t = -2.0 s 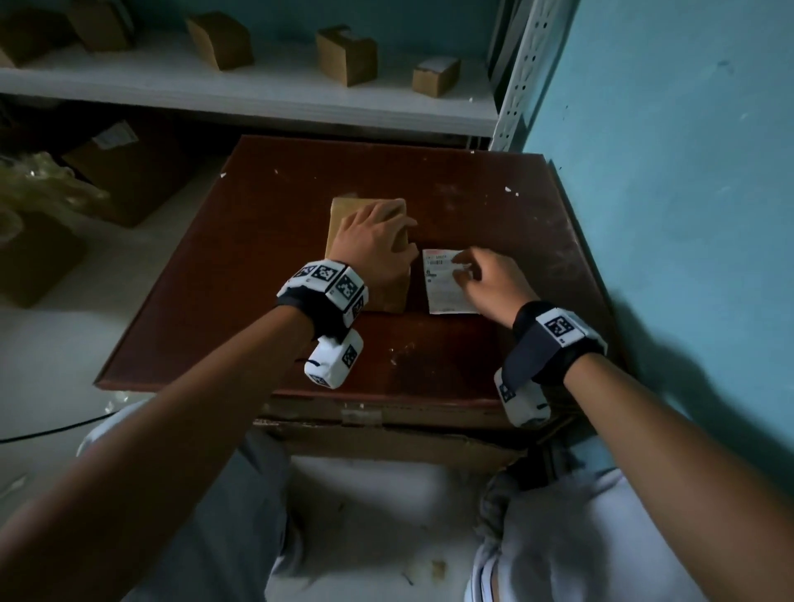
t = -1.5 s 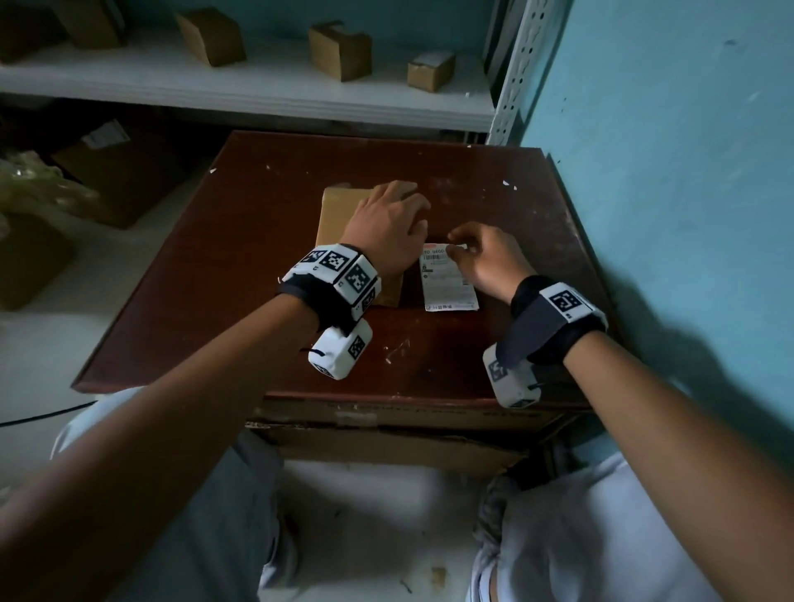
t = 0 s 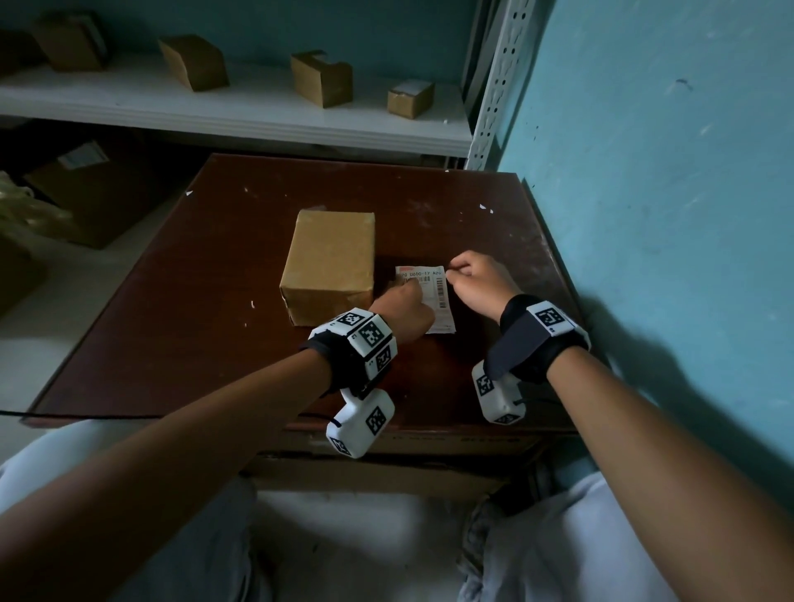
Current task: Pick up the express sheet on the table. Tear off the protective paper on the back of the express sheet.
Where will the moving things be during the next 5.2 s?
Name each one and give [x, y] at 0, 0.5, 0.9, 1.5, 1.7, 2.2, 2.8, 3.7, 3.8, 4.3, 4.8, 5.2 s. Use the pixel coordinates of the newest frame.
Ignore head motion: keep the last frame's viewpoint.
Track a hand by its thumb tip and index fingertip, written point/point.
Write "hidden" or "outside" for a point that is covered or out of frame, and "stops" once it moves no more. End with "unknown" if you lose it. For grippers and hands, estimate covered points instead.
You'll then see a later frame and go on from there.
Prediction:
white express label sheet: [428, 297] [429, 295] [439, 291] [429, 275] [402, 242] [336, 237] [350, 247] [387, 274] [388, 277] [396, 273] [397, 271] [386, 227]
taped brown cardboard box: [330, 264] [330, 264] [330, 264] [330, 264] [330, 264] [330, 264] [333, 274] [378, 299] stops
left hand: [418, 306]/[416, 290] [421, 307]/[421, 294] [439, 304]/[434, 284] [440, 237]/[435, 239] [402, 202]/[401, 204] [318, 223]/[312, 220] [327, 236]/[324, 235] [361, 261]/[358, 261] [362, 262]/[360, 263] [371, 256]/[370, 257] [373, 251]/[371, 253] [365, 215]/[360, 214]
right hand: [449, 268]/[447, 265] [443, 267]/[437, 271] [447, 262]/[436, 265] [453, 205]/[438, 200] [429, 198]/[424, 181] [352, 246]/[357, 227] [368, 254]/[372, 231] [405, 282]/[407, 255] [406, 284]/[408, 255] [410, 281]/[416, 254] [412, 279]/[417, 253] [420, 257]/[427, 228]

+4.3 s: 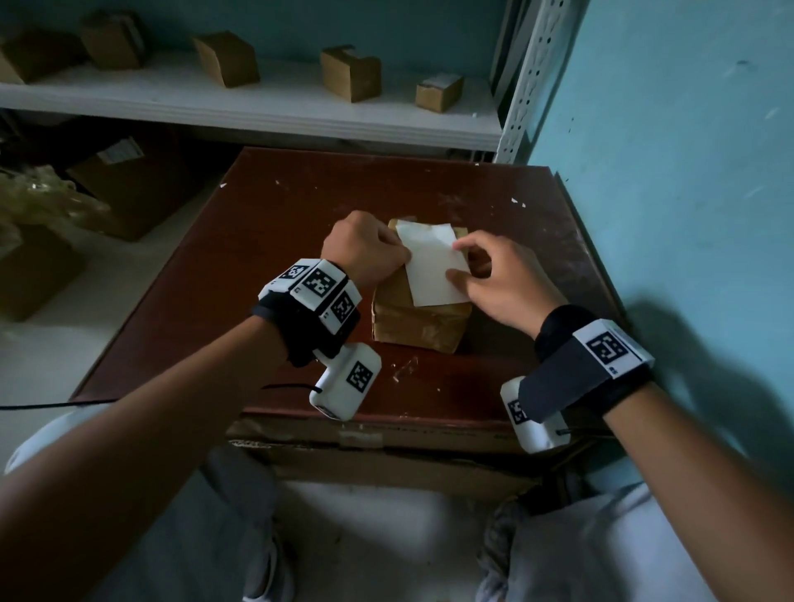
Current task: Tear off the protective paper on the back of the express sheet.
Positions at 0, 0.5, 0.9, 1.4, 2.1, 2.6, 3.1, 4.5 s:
white express label sheet: [433, 263] [436, 261] [427, 216] [440, 176] [450, 251] [450, 253] [457, 239] [437, 228]
left hand: [406, 247]/[405, 247] [409, 241]/[407, 244] [403, 204]/[397, 203] [414, 187]/[405, 191] [424, 260]/[427, 258] [434, 274]/[441, 264] [456, 263]/[454, 261] [437, 195]/[432, 188]
right hand: [446, 273]/[452, 245] [449, 270]/[453, 244] [458, 247]/[465, 218] [480, 210]/[457, 220] [483, 240]/[469, 259] [474, 238]/[463, 255] [457, 232]/[451, 239] [456, 209]/[468, 212]

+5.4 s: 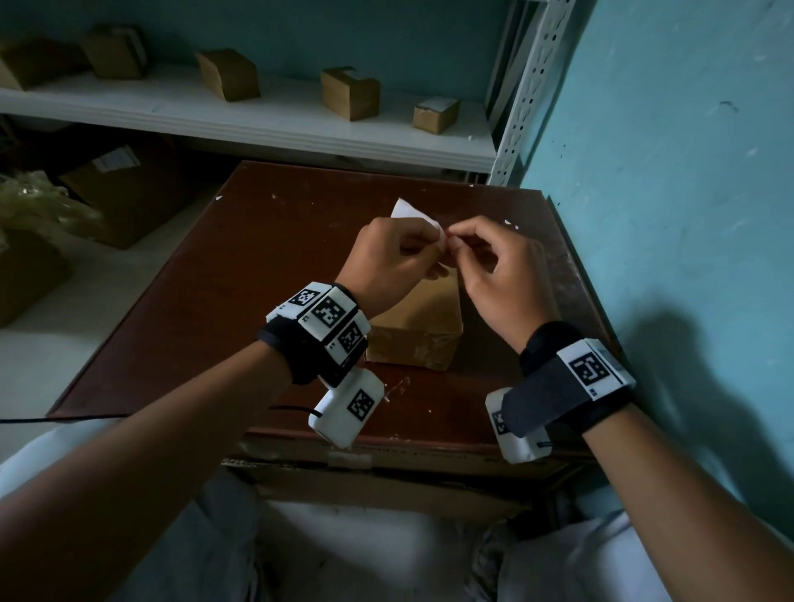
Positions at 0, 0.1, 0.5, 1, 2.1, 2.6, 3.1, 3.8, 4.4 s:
left hand: [441, 246]/[448, 244] [438, 248]/[445, 248] [431, 252]/[441, 255] [432, 253]/[443, 257] [432, 250]/[440, 253] [427, 252]/[436, 251] [429, 254]/[437, 255] [430, 247]/[435, 251] [435, 238]/[438, 246]
right hand: [458, 239]/[447, 238] [454, 245]/[448, 239] [442, 253]/[442, 246] [442, 256]/[441, 246] [446, 253]/[439, 248] [440, 259]/[441, 249] [446, 258]/[449, 255] [448, 254]/[445, 251] [446, 243]/[447, 247]

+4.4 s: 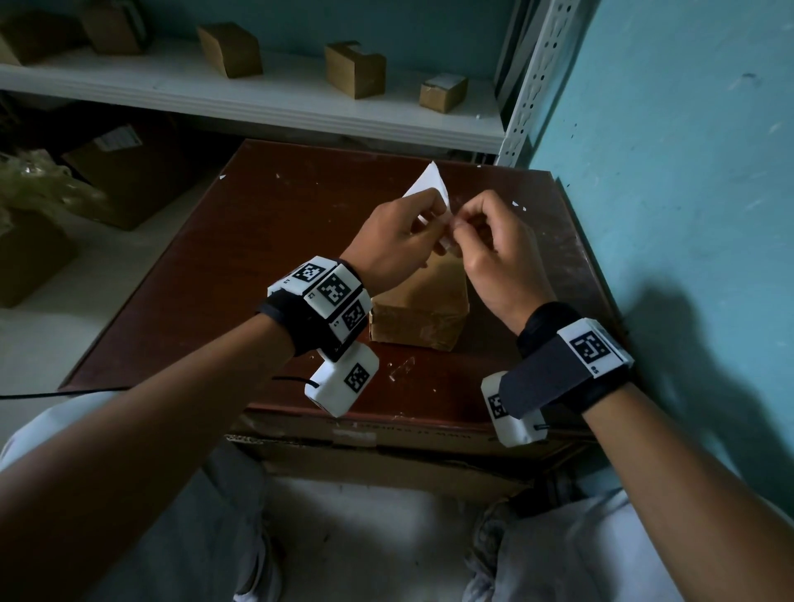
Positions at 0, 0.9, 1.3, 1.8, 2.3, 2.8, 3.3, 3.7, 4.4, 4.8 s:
white express label sheet: [431, 190] [451, 184] [454, 180] [465, 182] [465, 194] [449, 218] stops
left hand: [443, 216]/[445, 224] [450, 216]/[453, 231] [452, 212]/[455, 224] [455, 212]/[459, 223] [456, 218]/[450, 234] [445, 229]/[444, 243] [440, 228]/[443, 240] [440, 228]/[444, 237] stops
right hand: [454, 220]/[454, 225] [462, 213]/[460, 223] [463, 209]/[460, 217] [466, 207]/[463, 215] [464, 218]/[464, 228] [456, 237]/[452, 243] [458, 234]/[453, 239] [459, 233]/[456, 238] stops

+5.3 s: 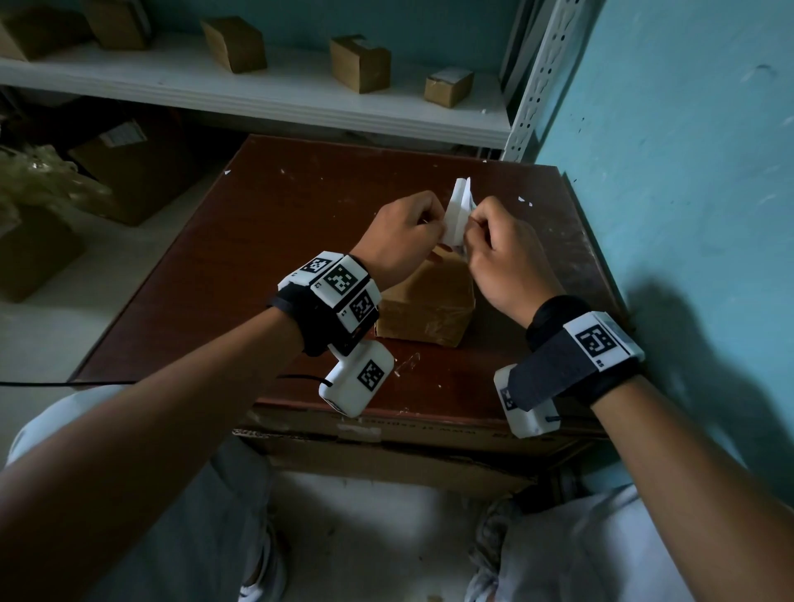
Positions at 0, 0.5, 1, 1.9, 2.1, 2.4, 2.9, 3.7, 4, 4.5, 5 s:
white express label sheet: [458, 213] [458, 212] [454, 229] [452, 232] [453, 232] [454, 229] [455, 230] [452, 227] [453, 227] [454, 223] [451, 218]

